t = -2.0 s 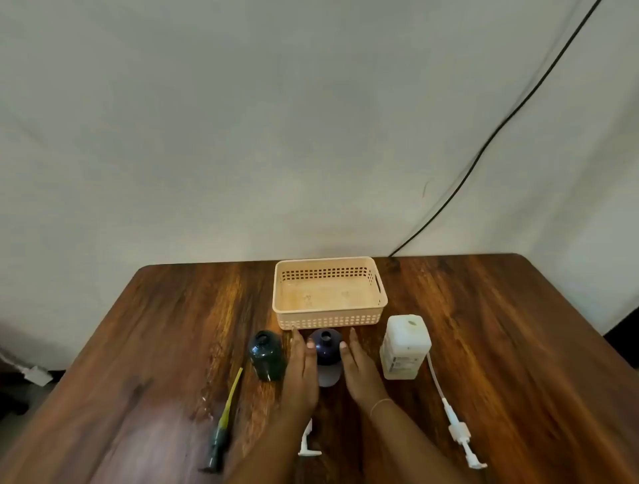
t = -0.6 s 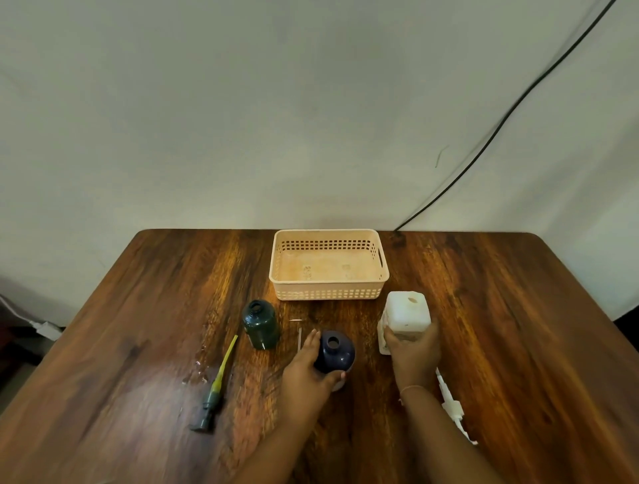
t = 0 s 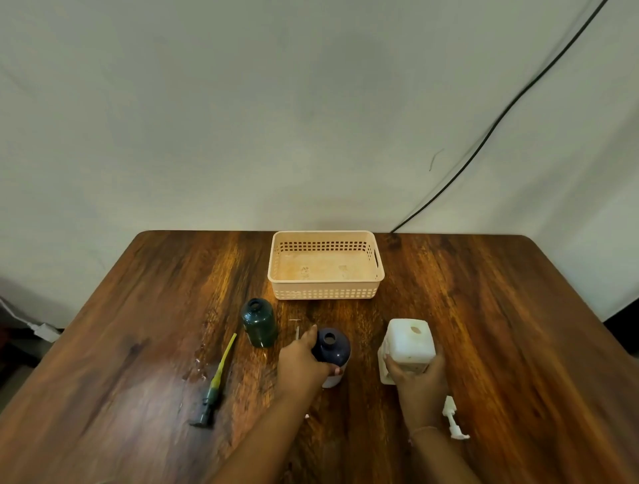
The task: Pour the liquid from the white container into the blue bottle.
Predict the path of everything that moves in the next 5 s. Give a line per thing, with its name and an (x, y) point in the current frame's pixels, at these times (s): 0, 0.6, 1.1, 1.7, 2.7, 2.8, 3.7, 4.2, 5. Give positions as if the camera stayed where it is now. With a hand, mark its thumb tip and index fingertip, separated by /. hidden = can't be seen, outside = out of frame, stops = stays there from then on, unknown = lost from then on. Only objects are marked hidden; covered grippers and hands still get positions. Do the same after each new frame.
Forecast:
white rectangular container: (406, 350) (391, 330) (390, 323) (388, 319) (388, 317) (388, 317) (391, 315) (390, 314) (385, 322)
right hand: (383, 355)/(428, 336) (371, 360)/(375, 311) (373, 355)/(363, 307) (374, 355)/(359, 310) (376, 354)/(357, 309) (376, 354)/(357, 310) (377, 357)/(358, 310) (374, 356)/(357, 309) (374, 361)/(368, 308)

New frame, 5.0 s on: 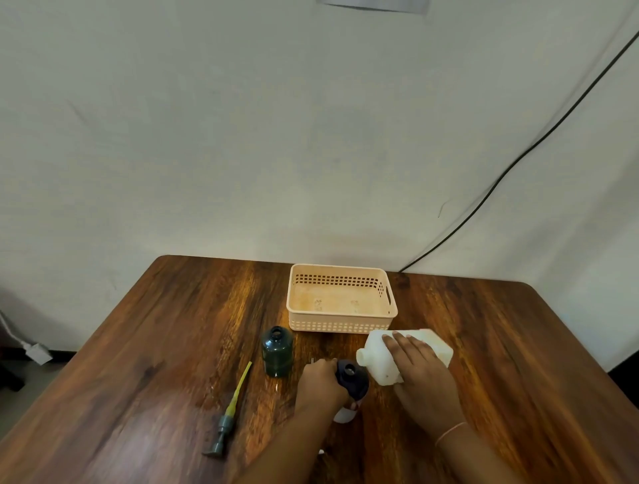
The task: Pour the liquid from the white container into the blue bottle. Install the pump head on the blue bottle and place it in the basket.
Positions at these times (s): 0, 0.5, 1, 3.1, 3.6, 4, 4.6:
white rectangular container: (404, 355) (421, 344) (420, 349) stops
white pump head: hidden hidden hidden (309, 421) (315, 369) (372, 333) (367, 343)
left hand: (353, 400)/(336, 361) (351, 400)/(335, 366) (354, 403)/(331, 359) outside (319, 369)/(312, 376) (364, 314)/(357, 328) (339, 360)/(349, 349)
right hand: (391, 395)/(388, 342) (403, 346)/(444, 332) (401, 354)/(442, 340) (339, 374)/(343, 340) (350, 366)/(344, 326) (360, 334)/(358, 318) (359, 348)/(359, 342)

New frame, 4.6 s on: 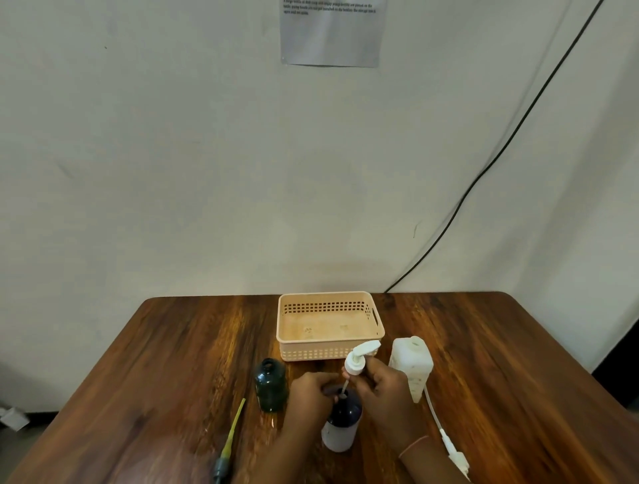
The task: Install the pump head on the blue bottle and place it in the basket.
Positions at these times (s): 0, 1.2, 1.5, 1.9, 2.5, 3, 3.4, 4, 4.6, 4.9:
blue bottle: (341, 420) (340, 421) (342, 420) (341, 421) (342, 421) (341, 420) (341, 419) (340, 419) (340, 418) (345, 392)
white pump head: (354, 365) (342, 388) (344, 388) (344, 392) (342, 392) (343, 391) (342, 392) (342, 390) (341, 395) (346, 365)
left hand: (330, 387)/(340, 374) (337, 399)/(339, 393) (334, 403)/(342, 390) (335, 409)/(337, 390) (331, 411)/(333, 388) (331, 408)/(335, 385) (335, 408)/(333, 386) (335, 407)/(329, 395) (335, 409)/(333, 393) (340, 382)/(336, 370)
right hand: (348, 371)/(347, 365) (337, 390)/(341, 396) (336, 395)/(343, 387) (343, 406)/(339, 379) (335, 407)/(335, 374) (334, 405)/(341, 387) (336, 407)/(331, 378) (338, 402)/(332, 381) (339, 430)/(347, 387) (347, 399)/(349, 367)

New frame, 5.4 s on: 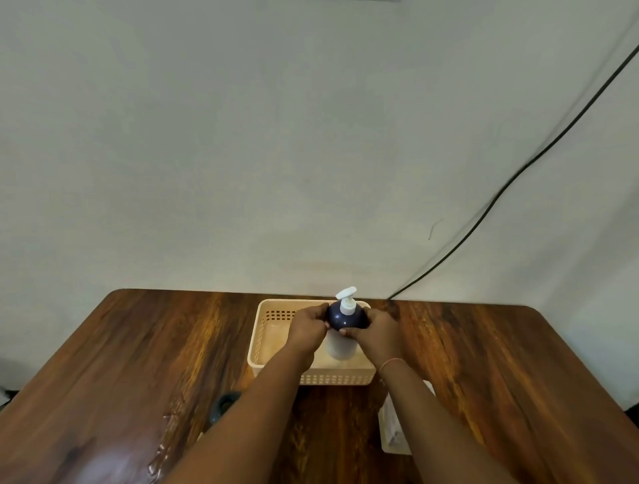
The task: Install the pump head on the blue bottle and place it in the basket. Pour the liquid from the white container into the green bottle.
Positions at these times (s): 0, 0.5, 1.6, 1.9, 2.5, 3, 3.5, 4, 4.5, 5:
blue bottle: (344, 329) (338, 336) (335, 342) stops
white rectangular container: (404, 418) (404, 418) (404, 418) (404, 418) (404, 418) (404, 418) (407, 414) (384, 407) (369, 399) (365, 389)
white pump head: (347, 303) (341, 312) stops
green bottle: (226, 411) (226, 411) (226, 411) (226, 411) (275, 437) (307, 446) (309, 445) stops
left hand: (326, 328)/(339, 311) (324, 334)/(335, 316) outside/(263, 459) (220, 459)/(181, 419) (261, 463)/(268, 443) (299, 464)/(278, 418) (303, 456)/(289, 413) (305, 456)/(292, 413) (300, 449)/(292, 413) (299, 451)/(291, 411)
right hand: (338, 329)/(353, 312) (333, 334)/(347, 322) outside/(321, 452) (228, 477)/(260, 417) (254, 481)/(257, 441) (349, 465)/(370, 419) (385, 418)/(435, 400) (361, 428)/(399, 389) (346, 452)/(345, 397) (343, 454)/(334, 398)

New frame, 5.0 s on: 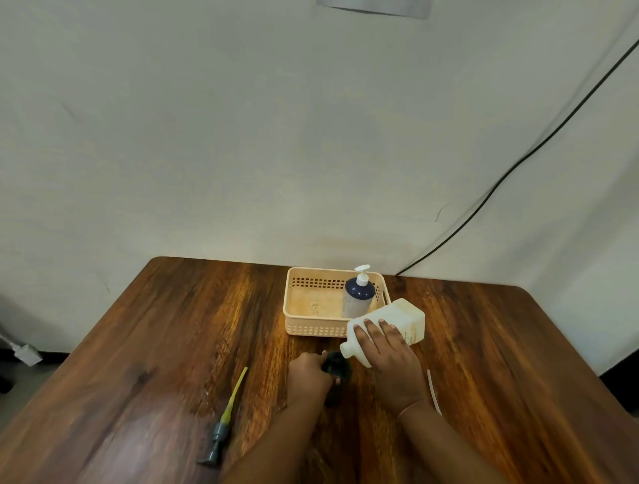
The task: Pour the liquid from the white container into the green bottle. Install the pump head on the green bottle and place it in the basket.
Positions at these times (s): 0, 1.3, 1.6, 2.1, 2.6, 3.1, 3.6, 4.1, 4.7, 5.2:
white rectangular container: (384, 331) (385, 327) (385, 325) (385, 323) (385, 322) (383, 321) (384, 327) (402, 359) (415, 368) (418, 368)
left hand: (331, 376)/(322, 349) (331, 374)/(324, 350) (331, 374)/(325, 349) (332, 373)/(324, 349) (333, 376)/(325, 352) (332, 376)/(325, 352) (333, 376)/(325, 352) (334, 376)/(322, 350) (336, 379)/(325, 351) (260, 374)/(259, 371)
right hand: (367, 377)/(361, 333) (370, 373)/(360, 332) (370, 370)/(359, 330) (370, 369)/(358, 329) (368, 369)/(357, 329) (367, 367)/(355, 329) (370, 371)/(360, 332) (382, 371)/(416, 345) (399, 369)/(436, 356) (309, 382)/(328, 336)

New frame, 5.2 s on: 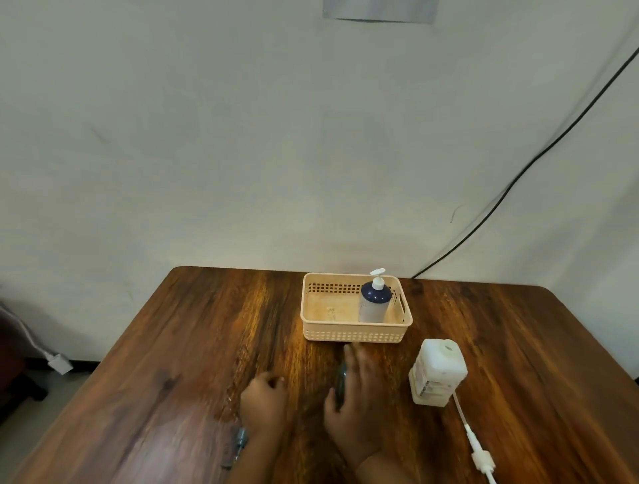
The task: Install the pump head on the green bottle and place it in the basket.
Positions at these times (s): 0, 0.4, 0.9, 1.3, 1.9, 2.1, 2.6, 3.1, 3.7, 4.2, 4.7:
green bottle: (342, 383) (342, 383) (342, 383) (342, 383) (342, 383) (342, 383) (342, 383) (355, 389) stops
green pump head with yellow tube: (242, 436) (251, 430) (305, 362) (364, 327) (376, 317) (376, 318) (367, 349) (359, 365) (358, 356) stops
left hand: (280, 379)/(279, 376) (260, 434)/(254, 428) (307, 354)/(307, 364) (351, 311)/(354, 323) (364, 311)/(369, 322) (364, 311)/(369, 321) (355, 343)/(360, 356) (346, 380)/(346, 362) (344, 380)/(343, 369) (345, 378)/(344, 366) (351, 382)/(344, 368)
right hand: (329, 387)/(346, 340) (269, 456)/(261, 421) (314, 372)/(304, 349) (365, 319)/(363, 307) (374, 310)/(373, 306) (376, 311)/(373, 306) (371, 344)/(365, 342) (364, 369)/(357, 357) (356, 376)/(358, 348) (353, 372)/(359, 352) (354, 379)/(366, 359)

